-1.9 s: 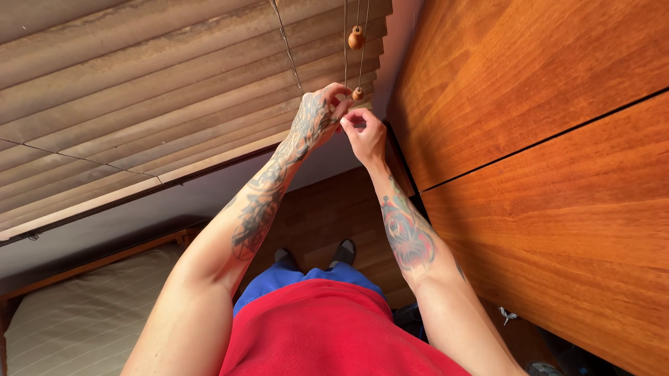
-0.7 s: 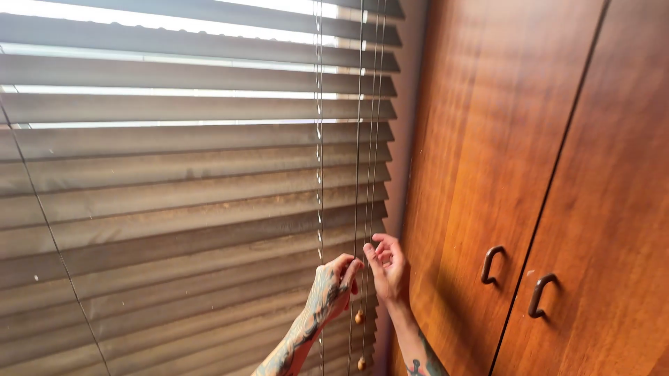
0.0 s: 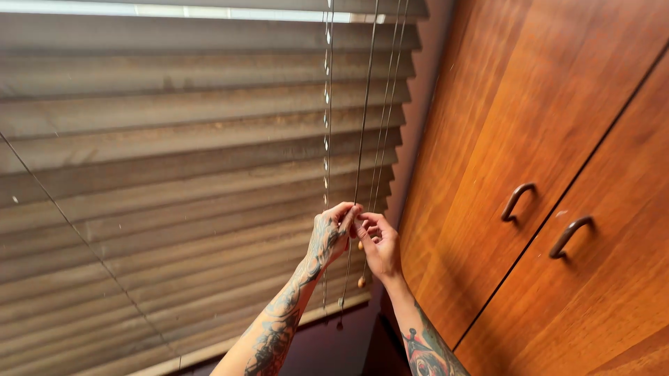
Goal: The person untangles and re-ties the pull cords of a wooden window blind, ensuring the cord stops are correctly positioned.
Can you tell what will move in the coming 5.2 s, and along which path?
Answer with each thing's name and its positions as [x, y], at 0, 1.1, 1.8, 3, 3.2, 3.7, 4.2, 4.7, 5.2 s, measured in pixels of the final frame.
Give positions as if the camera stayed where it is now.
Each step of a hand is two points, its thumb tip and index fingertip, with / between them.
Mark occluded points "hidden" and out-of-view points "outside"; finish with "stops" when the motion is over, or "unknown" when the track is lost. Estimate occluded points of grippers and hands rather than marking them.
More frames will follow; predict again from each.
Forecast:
blind pull cord with wooden knob: [355, 206] hidden hidden [424, 345] stops
left hand: [357, 209]/[360, 205] outside outside unknown
right hand: [356, 226]/[356, 219] outside outside unknown

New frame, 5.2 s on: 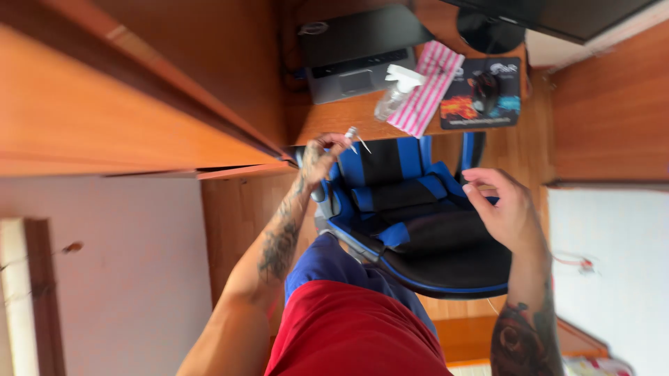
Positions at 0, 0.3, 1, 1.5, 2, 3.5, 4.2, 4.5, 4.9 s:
coiled white cord: [352, 137] [344, 167] [284, 284] [214, 300] [250, 304] [358, 255] [353, 262] [328, 275] [305, 284]
left hand: [347, 142]/[348, 142] [329, 176]/[339, 174] outside/[243, 357] outside/[140, 375] outside/[194, 363] [327, 279]/[334, 269] [321, 292]/[329, 254] [304, 314]/[315, 297] [268, 327]/[280, 319]
right hand: [468, 187]/[470, 172] [448, 208]/[448, 186] [291, 340]/[281, 326] [205, 367]/[192, 352] [258, 372]/[249, 333] [389, 308]/[380, 276] [376, 322]/[368, 290] [350, 341]/[339, 311] [321, 345]/[312, 314]

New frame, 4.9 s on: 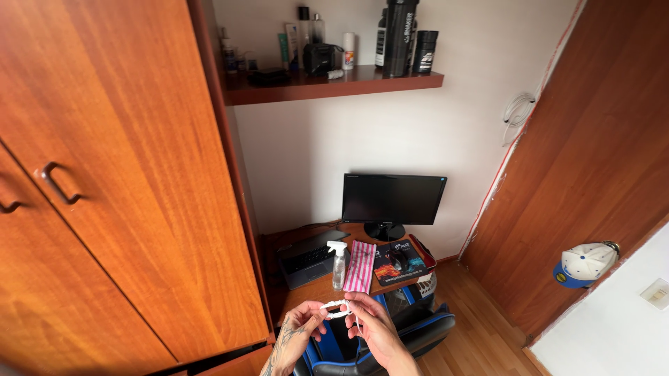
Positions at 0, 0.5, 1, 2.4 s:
coiled white cord: [337, 309] [324, 322] [303, 341] [215, 365]
left hand: [323, 308]/[328, 312] [300, 317]/[306, 321] [291, 336]/[299, 331] [90, 372]/[82, 358]
right hand: [354, 303]/[345, 296] [341, 313]/[332, 306] [315, 334]/[309, 330] [222, 352]/[218, 354]

